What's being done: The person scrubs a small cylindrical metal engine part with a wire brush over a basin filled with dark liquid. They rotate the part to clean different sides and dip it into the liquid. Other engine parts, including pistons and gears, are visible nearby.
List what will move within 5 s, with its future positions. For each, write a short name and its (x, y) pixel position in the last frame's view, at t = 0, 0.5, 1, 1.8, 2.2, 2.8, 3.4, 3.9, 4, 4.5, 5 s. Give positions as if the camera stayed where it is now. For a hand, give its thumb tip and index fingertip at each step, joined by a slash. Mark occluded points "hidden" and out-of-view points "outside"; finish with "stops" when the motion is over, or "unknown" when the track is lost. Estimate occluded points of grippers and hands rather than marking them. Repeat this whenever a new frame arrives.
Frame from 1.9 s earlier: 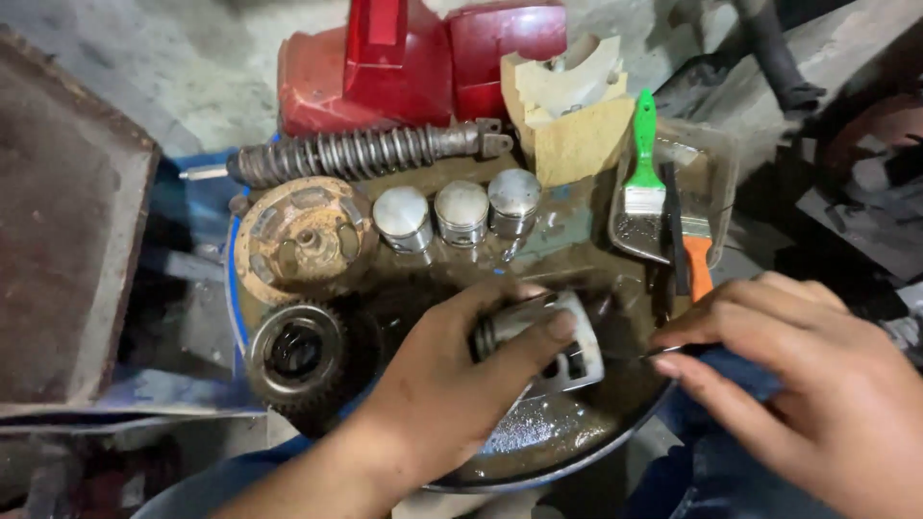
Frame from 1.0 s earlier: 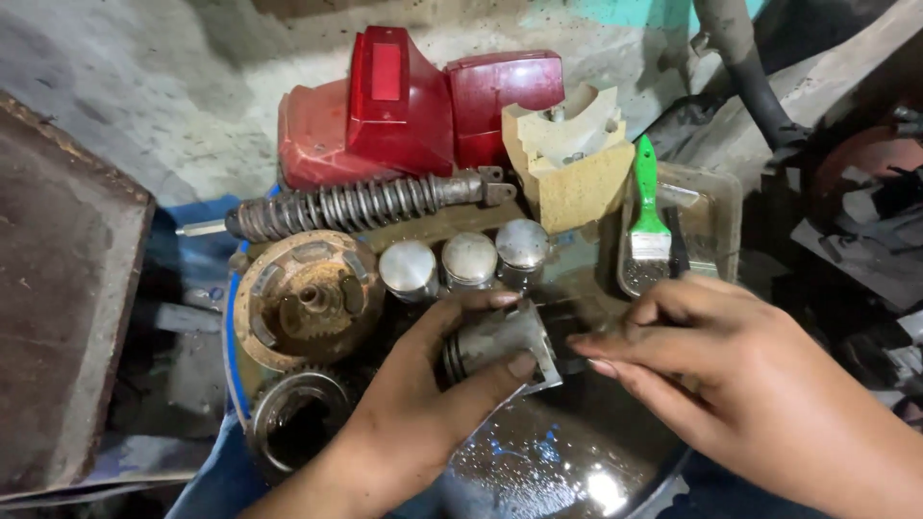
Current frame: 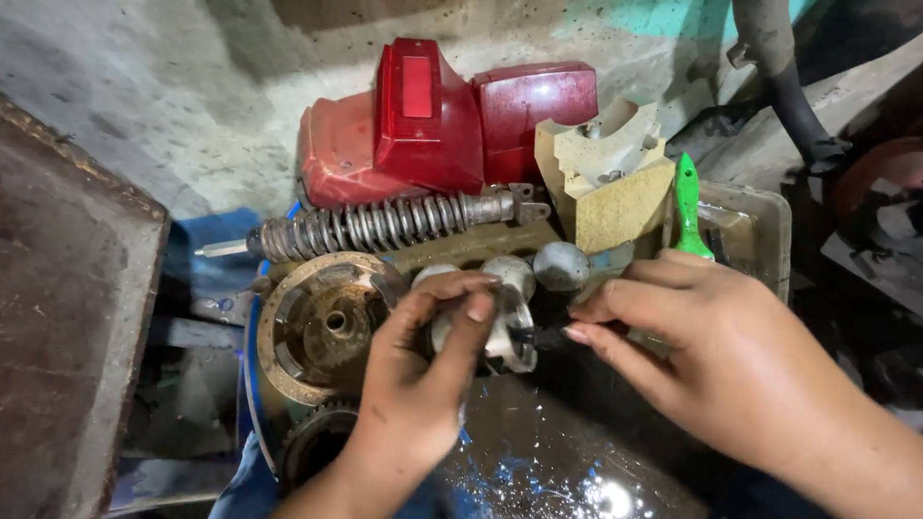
small black wire brush: (555, 334) (547, 335) (576, 321) (549, 332) (552, 329) (561, 323) (576, 318) (573, 321) (567, 328) (587, 311) (568, 329)
left hand: (483, 306)/(492, 291) (501, 306)/(502, 291) (493, 304)/(497, 298) (507, 304)/(511, 291) (515, 311)/(514, 302) (506, 314)/(506, 292) (533, 337)/(512, 292) (563, 374)/(515, 294) (563, 377)/(518, 300) (554, 368)/(501, 292) (568, 381)/(512, 292)
right hand: (577, 340)/(588, 332) (550, 342)/(584, 335) (587, 336)/(607, 322) (557, 341)/(571, 326) (551, 348)/(563, 335) (569, 342)/(596, 325) (583, 329)/(610, 304) (577, 337)/(612, 308) (560, 343)/(596, 329) (596, 323)/(631, 297) (562, 347)/(593, 322)

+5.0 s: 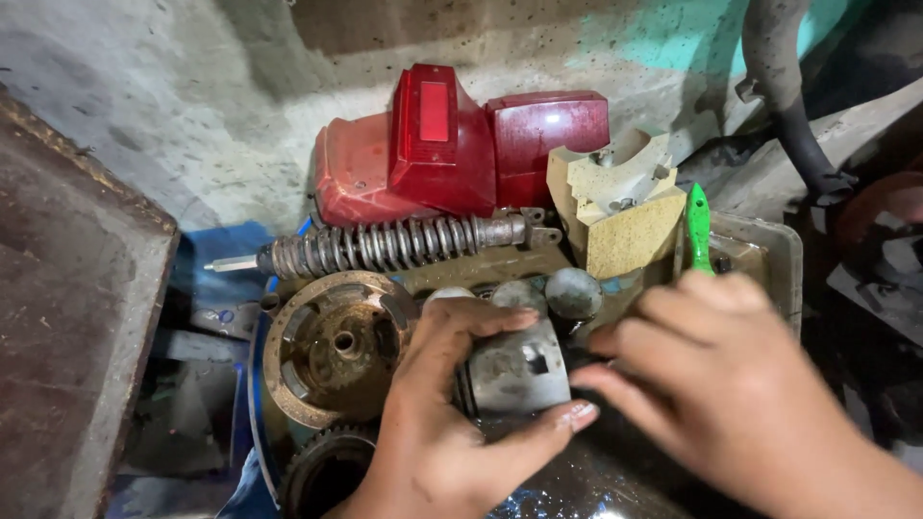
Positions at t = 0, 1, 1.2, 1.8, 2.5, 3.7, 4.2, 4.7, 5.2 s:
left hand: (582, 415)/(527, 324) (571, 407)/(520, 329) (571, 410)/(517, 333) (578, 414)/(528, 333) (565, 395)/(510, 328) (577, 411)/(528, 342) (559, 395)/(507, 328) (553, 396)/(502, 326) (561, 389)/(511, 324)
right hand: (573, 379)/(606, 353) (586, 378)/(612, 347) (572, 383)/(594, 356) (560, 381)/(588, 367) (583, 364)/(624, 355) (569, 386)/(598, 380) (596, 357)/(617, 339) (586, 363)/(610, 345) (564, 373)/(586, 359)

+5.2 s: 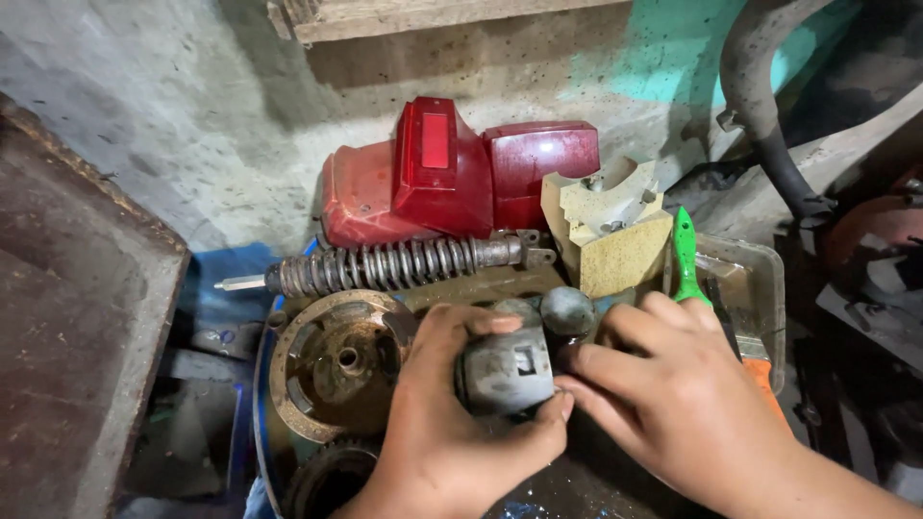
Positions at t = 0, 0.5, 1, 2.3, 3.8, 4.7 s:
gray metal piston with slotted skirt: (505, 369) (513, 366) (517, 389) (511, 383) (510, 389) (497, 373)
small black wire brush: (560, 368) (577, 350) (574, 372) (562, 377) (561, 381) (572, 342)
left hand: (556, 398)/(509, 336) (563, 398)/(515, 331) (572, 426)/(521, 349) (561, 417)/(516, 345) (553, 423)/(518, 352) (541, 408)/(508, 337)
right hand: (560, 385)/(580, 372) (590, 369)/(602, 341) (578, 395)/(595, 370) (557, 388)/(584, 386) (554, 390)/(578, 389) (587, 358)/(593, 335)

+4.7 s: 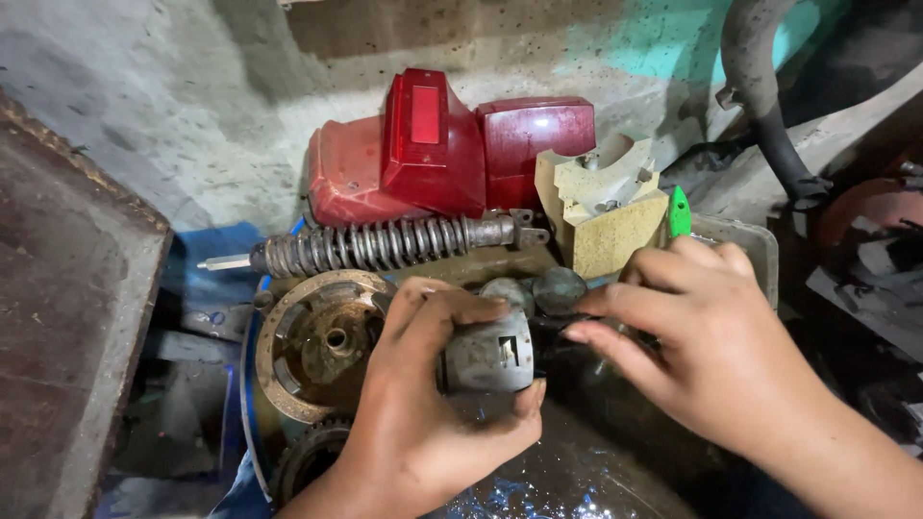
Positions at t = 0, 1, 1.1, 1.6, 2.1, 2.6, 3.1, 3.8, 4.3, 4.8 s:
gray metal piston with slotted skirt: (486, 353) (480, 348) (484, 348) (497, 356) (481, 354) (479, 344) (494, 355) (484, 347) (491, 361) (468, 344)
small black wire brush: (564, 321) (544, 327) (549, 324) (543, 333) (536, 342) (544, 325) hidden hidden hidden (547, 323)
left hand: (531, 388)/(498, 316) (525, 385)/(493, 312) (523, 382)/(497, 309) (536, 393)/(507, 319) (521, 385)/(491, 312) (516, 376)/(486, 309) (532, 391)/(504, 317) (521, 380)/(491, 309) (530, 394)/(500, 323) (509, 373)/(478, 306)
right hand: (578, 338)/(585, 314) (545, 351)/(563, 330) (552, 345)/(568, 322) (536, 365)/(555, 359) (533, 356)/(556, 351) (551, 342)/(557, 322) (534, 363)/(548, 365) (531, 357)/(545, 344) (534, 366)/(547, 363) (558, 349)/(562, 322)

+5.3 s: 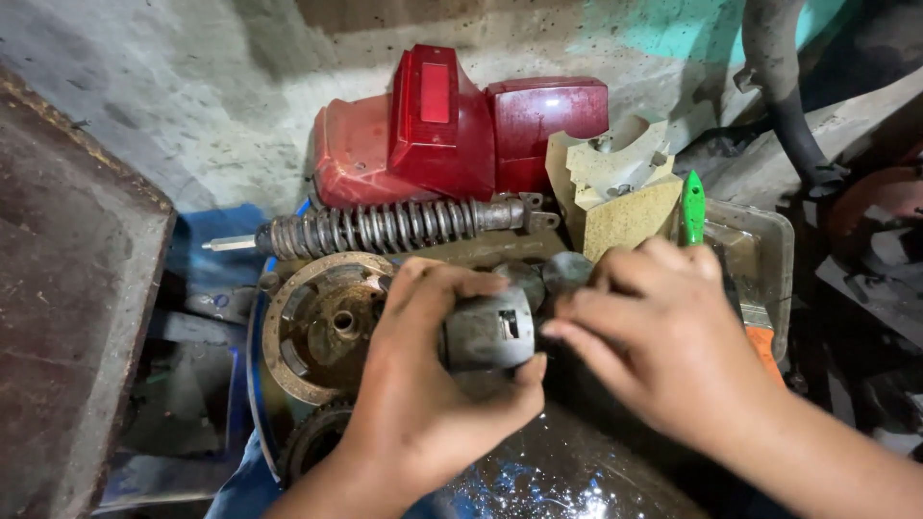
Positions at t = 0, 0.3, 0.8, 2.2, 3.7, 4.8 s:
gray metal piston with slotted skirt: (487, 330) (482, 323) (491, 333) (487, 330) (488, 337) (459, 327)
small black wire brush: (545, 319) (548, 303) (544, 322) (565, 307) (562, 313) (610, 271)
left hand: (526, 364)/(499, 295) (524, 356)/(497, 289) (530, 370)/(506, 298) (528, 367)/(498, 297) (533, 370)/(499, 302) (501, 357)/(466, 285)
right hand: (550, 335)/(562, 318) (557, 317)/(561, 301) (537, 333)/(563, 331) (576, 334)/(583, 305) (575, 328)/(580, 310) (638, 292)/(639, 276)

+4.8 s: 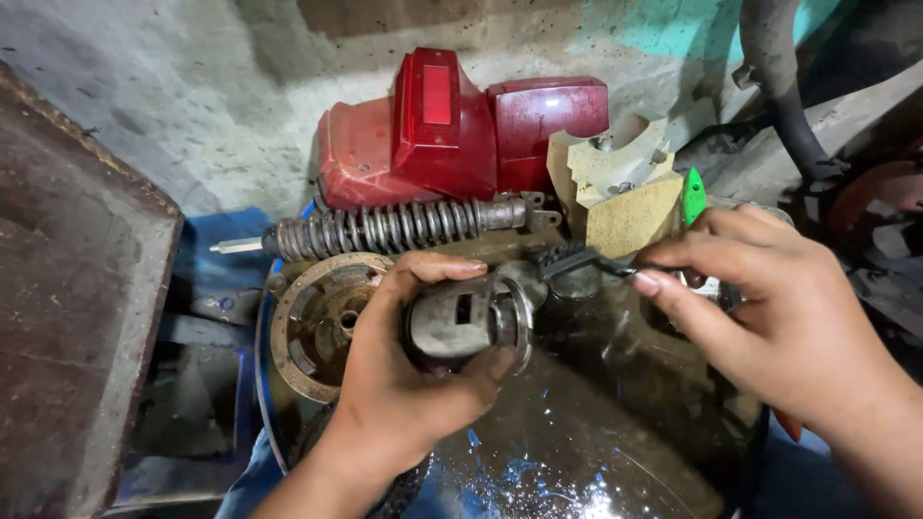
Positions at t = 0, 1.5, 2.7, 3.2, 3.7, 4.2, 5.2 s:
gray metal piston with slotted skirt: (464, 323) (482, 325) (551, 408) (503, 339) (499, 327) (510, 329) (510, 333)
small black wire brush: (613, 267) (620, 261) (610, 275) (615, 279) (565, 335) (577, 319) (560, 325)
left hand: (506, 353)/(471, 282) (441, 331)/(464, 287) (509, 423)/(548, 341) (496, 346)/(499, 304) (547, 349)/(510, 296) (552, 361)/(512, 300) (547, 366)/(511, 300)
right hand: (641, 288)/(641, 272) (649, 283)/(637, 262) (651, 287)/(632, 282) (650, 290)/(637, 286) (574, 342)/(574, 326) (590, 332)/(587, 306) (567, 339)/(567, 318)

